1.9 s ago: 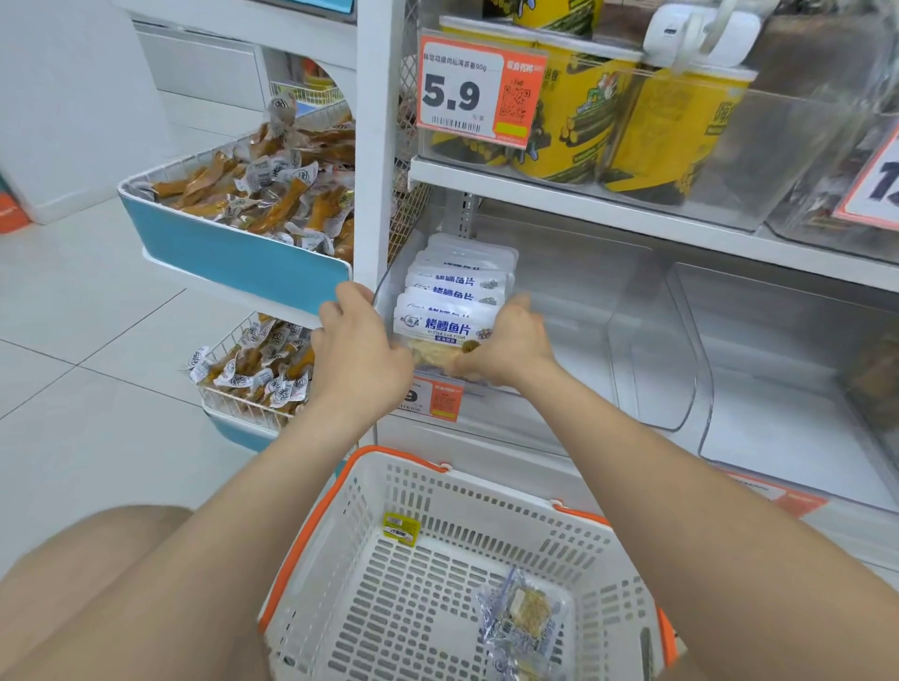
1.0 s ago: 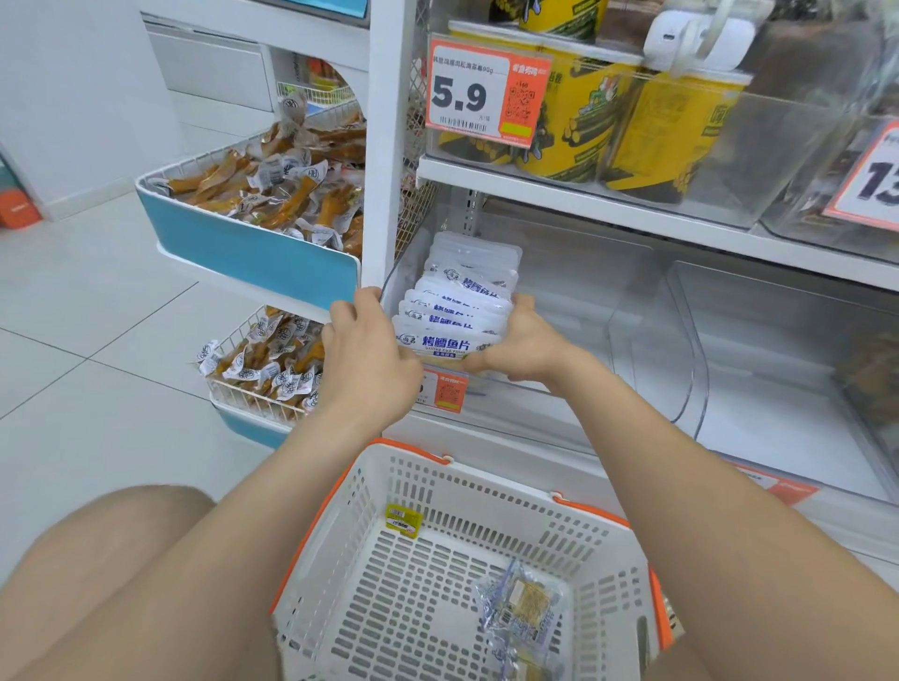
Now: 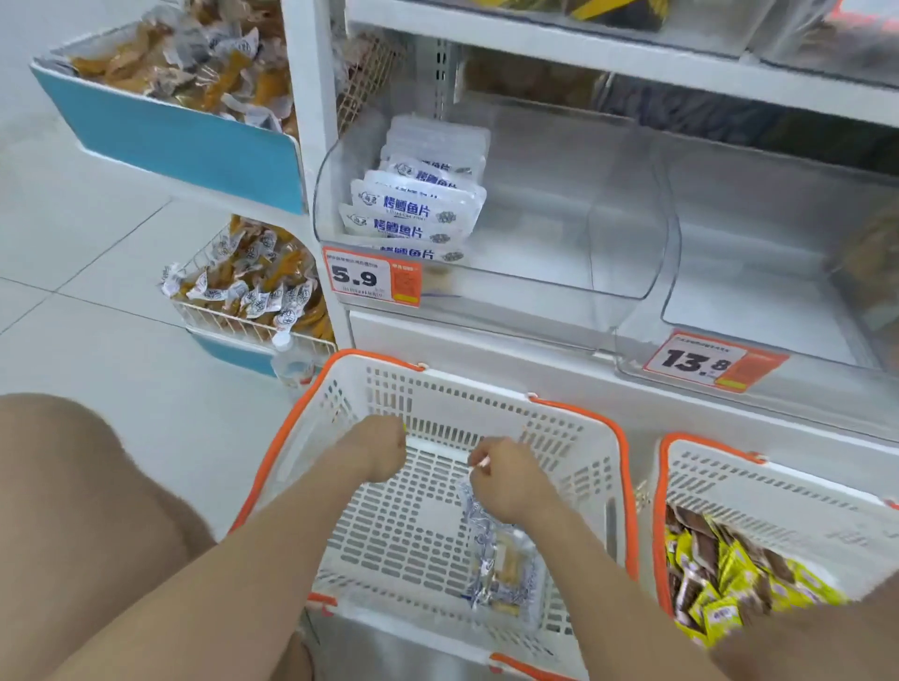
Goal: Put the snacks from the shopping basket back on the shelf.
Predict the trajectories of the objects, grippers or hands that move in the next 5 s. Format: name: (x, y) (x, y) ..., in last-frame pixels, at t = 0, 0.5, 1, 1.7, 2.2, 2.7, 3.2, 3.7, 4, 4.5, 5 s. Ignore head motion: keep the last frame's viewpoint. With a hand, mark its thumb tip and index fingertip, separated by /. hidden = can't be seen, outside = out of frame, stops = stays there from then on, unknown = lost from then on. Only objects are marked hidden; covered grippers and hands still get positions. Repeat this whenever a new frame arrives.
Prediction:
clear fish snack packet bunch: (503, 555) (503, 555) (503, 555) (503, 555) (504, 533) (494, 538) (498, 525) (515, 483) (516, 447) (513, 452) (514, 463)
small yellow snack packet: (387, 428) (392, 429) (467, 472) hidden hidden hidden hidden hidden hidden hidden hidden
left hand: (394, 445)/(394, 449) (401, 438)/(382, 427) (461, 465)/(463, 468) (506, 550)/(512, 527) (485, 532)/(477, 529) (491, 519)/(481, 518) (420, 480)/(422, 464) (438, 440)/(426, 434) (435, 414)/(438, 392) (473, 408)/(466, 372) (456, 393)/(472, 384)
right hand: (485, 471)/(474, 471) (490, 518)/(487, 524) (481, 495)/(483, 469) (690, 549)/(707, 545) (529, 568)/(535, 531) (488, 581)/(535, 510) (509, 540)/(528, 545) (535, 468)/(553, 461) (572, 444)/(572, 436) (555, 449)/(556, 448) (558, 466)/(576, 428)

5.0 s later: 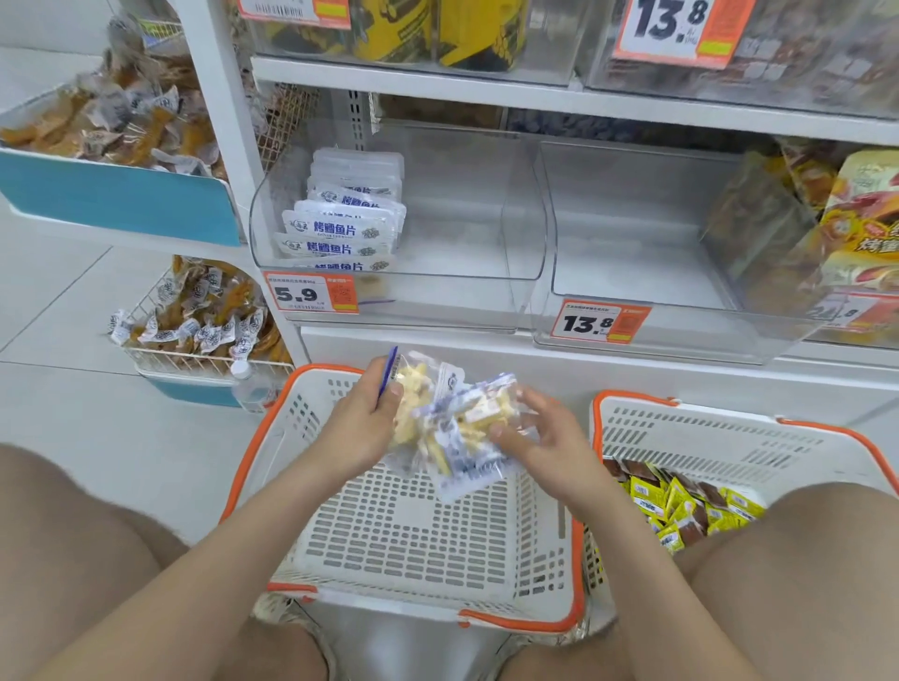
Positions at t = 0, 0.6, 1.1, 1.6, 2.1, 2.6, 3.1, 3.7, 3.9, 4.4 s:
clear fish snack packet bunch: (449, 424) (461, 439) (411, 419) (391, 394) (448, 425) (440, 412) (419, 407) (431, 442) (419, 417) (364, 271)
left hand: (398, 378)/(411, 369) (424, 380)/(442, 365) (370, 369)/(393, 375) (356, 356)/(359, 334) (437, 375)/(446, 368) (419, 387)/(421, 369) (398, 373)/(389, 367) (427, 364)/(408, 342) (433, 400)/(430, 352) (342, 228)/(377, 249)
right hand: (489, 423)/(500, 390) (483, 437)/(485, 425) (502, 471)/(466, 460) (500, 409)/(494, 389) (467, 409)/(480, 398) (506, 422)/(503, 407) (510, 392)/(533, 368) (452, 403)/(469, 367) (470, 349)/(464, 322) (391, 290)/(375, 231)

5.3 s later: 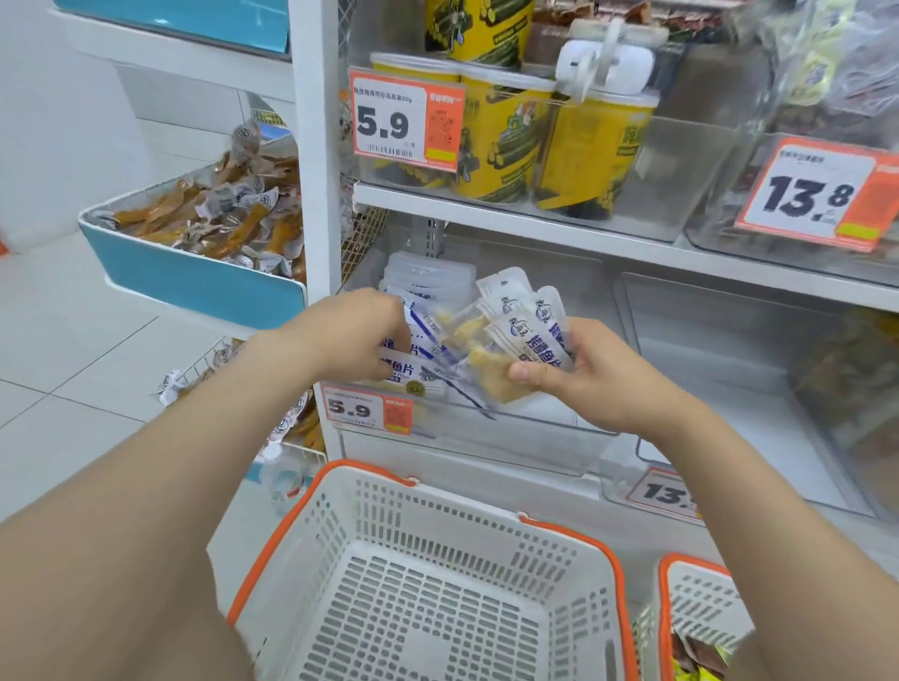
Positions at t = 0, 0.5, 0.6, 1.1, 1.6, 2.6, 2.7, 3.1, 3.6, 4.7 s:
clear fish snack packet bunch: (499, 337) (430, 381) (421, 378) (394, 372) (410, 370) stops
left hand: (393, 364)/(403, 348) (397, 352)/(408, 310) (387, 346)/(398, 318) (333, 359)/(385, 323) (407, 351)/(415, 306) (446, 382)/(406, 300) (449, 381)/(405, 300) (456, 347)/(429, 299) (452, 340)/(405, 289) (440, 411)/(394, 319)
right hand: (509, 372)/(512, 364) (450, 401)/(461, 379) (442, 400)/(452, 377) (387, 384)/(422, 368) (443, 348)/(437, 378) (440, 361)/(454, 320) (439, 362)/(452, 315) (469, 316)/(480, 290) (440, 299)/(452, 294) (417, 326)/(408, 308)

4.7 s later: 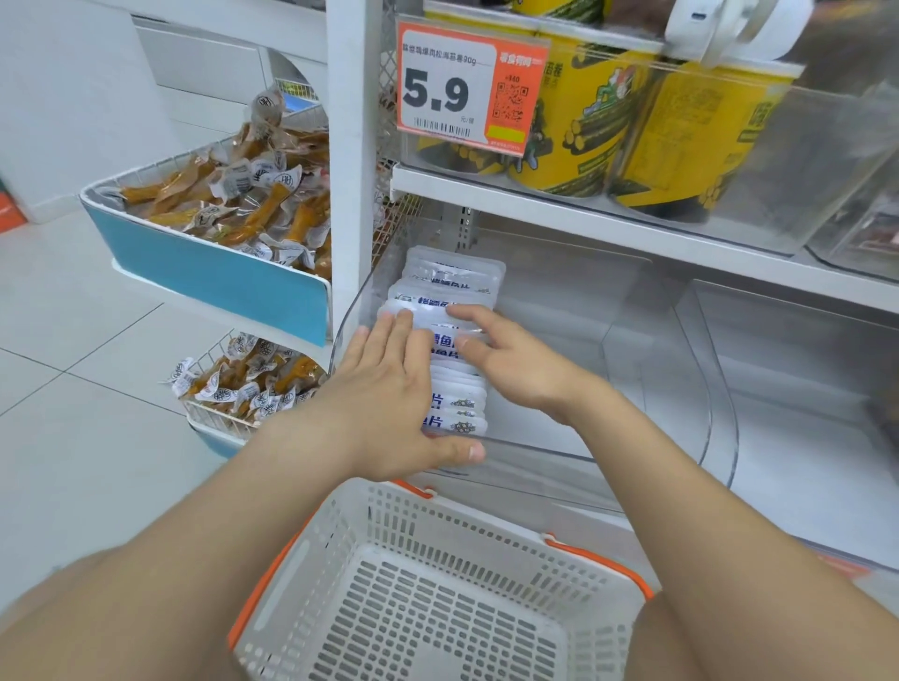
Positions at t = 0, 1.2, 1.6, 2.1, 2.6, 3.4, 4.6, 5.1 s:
clear plastic shelf bin: (534, 372) (534, 372) (534, 372) (534, 372) (534, 372) (525, 365) (540, 339) (540, 339)
left hand: (484, 444)/(431, 327) (464, 439)/(462, 329) (510, 385)/(487, 315) (501, 367)/(446, 291) (486, 335)/(453, 283) (457, 451)/(447, 345) (500, 374)/(486, 350) (512, 370)/(479, 300)
right hand: (455, 335)/(444, 312) (502, 466)/(512, 477) (541, 353)/(533, 383) (515, 290)/(492, 305) (502, 274)/(457, 294) (477, 397)/(469, 423) (571, 391)/(587, 415) (513, 250)/(518, 267)

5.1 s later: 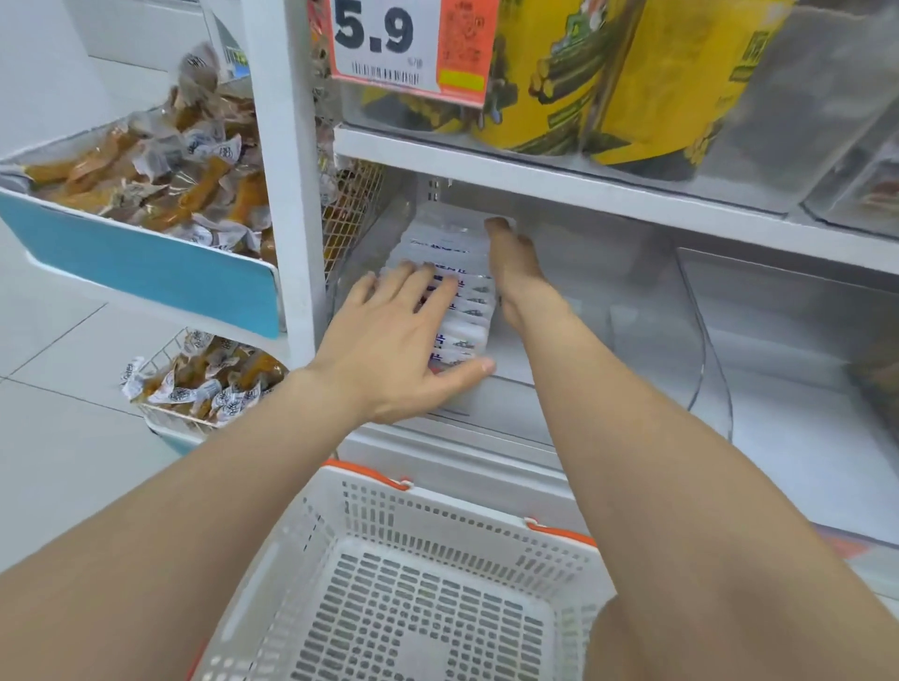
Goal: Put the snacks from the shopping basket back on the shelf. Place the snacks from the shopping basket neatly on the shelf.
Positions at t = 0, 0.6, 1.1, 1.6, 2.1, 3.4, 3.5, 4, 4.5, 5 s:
white basket with orange handles: (421, 597) (421, 597) (421, 597) (421, 634) (324, 669) (302, 596) stops
left hand: (485, 355)/(448, 280) (483, 353)/(437, 265) (400, 496)/(360, 482) (346, 662)/outside outside outside outside outside outside/(519, 679) outside/(544, 680)
right hand: (483, 223)/(490, 241) (493, 256)/(463, 268) (455, 405)/(433, 422) outside/(627, 673) outside outside outside outside outside outside

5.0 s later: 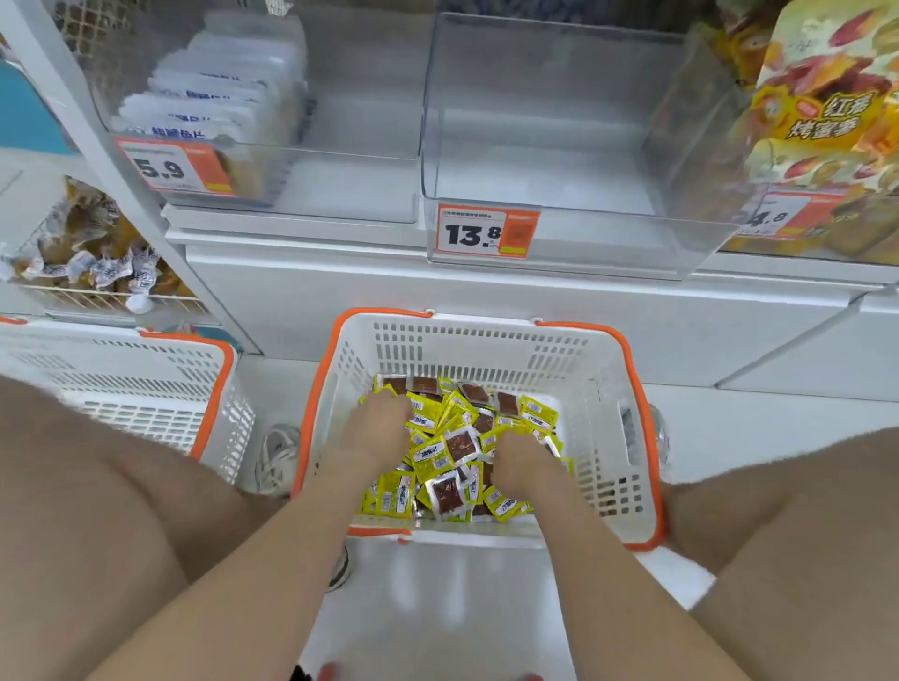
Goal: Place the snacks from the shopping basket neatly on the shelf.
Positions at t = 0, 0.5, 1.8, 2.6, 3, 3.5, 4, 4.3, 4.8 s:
handful of yellow snack packets: hidden (475, 403) (485, 348) (505, 281) (515, 266) (512, 286) (525, 260) (526, 248) (534, 248)
left hand: (389, 430)/(404, 414) (457, 439)/(465, 406) (481, 353)/(466, 327) (513, 273)/(517, 274) (511, 244)/(524, 229) (536, 290)/(543, 252) (484, 268)/(506, 210) (494, 258)/(495, 206) (471, 240)/(485, 215)
right hand: (508, 468)/(508, 468) (501, 413)/(497, 422) (507, 346)/(506, 334) (538, 271)/(561, 255) (526, 311)/(529, 266) (536, 285)/(529, 238) (568, 270)/(545, 254) (571, 254)/(547, 239) (560, 266)/(543, 247)

